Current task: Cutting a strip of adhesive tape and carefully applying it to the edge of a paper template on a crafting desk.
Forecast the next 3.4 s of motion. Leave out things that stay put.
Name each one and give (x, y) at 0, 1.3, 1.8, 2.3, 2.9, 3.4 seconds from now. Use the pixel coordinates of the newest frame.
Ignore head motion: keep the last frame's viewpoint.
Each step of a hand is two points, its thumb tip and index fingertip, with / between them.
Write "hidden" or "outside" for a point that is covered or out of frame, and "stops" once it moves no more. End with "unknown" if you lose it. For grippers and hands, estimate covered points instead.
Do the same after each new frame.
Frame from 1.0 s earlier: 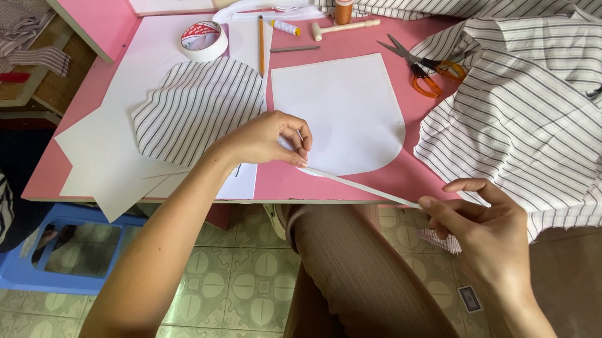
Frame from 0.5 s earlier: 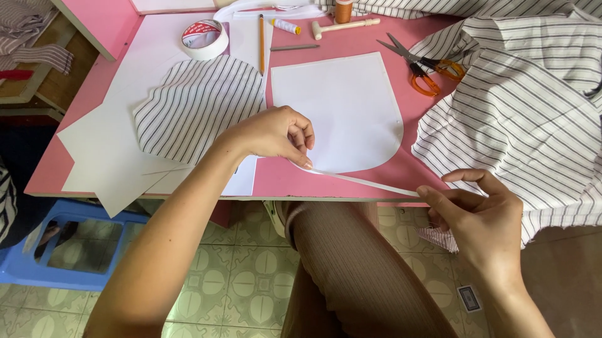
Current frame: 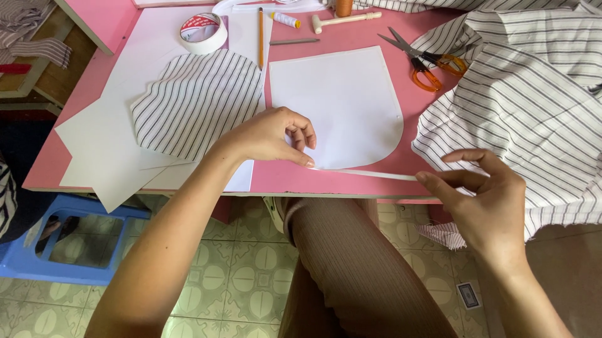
thin white adhesive tape strip: (359, 173) (365, 147) (363, 147) (369, 146) (362, 148) (362, 151)
left hand: (311, 168)/(309, 153) (312, 168)/(321, 164) (319, 166)/(322, 165) (319, 161)/(328, 162) (328, 164)/(325, 165) (328, 164)/(330, 163)
right hand: (421, 174)/(442, 166) (421, 125)/(430, 113) (416, 129)/(422, 116) (420, 123)/(436, 112) (407, 131)/(427, 123) (405, 135)/(423, 126)

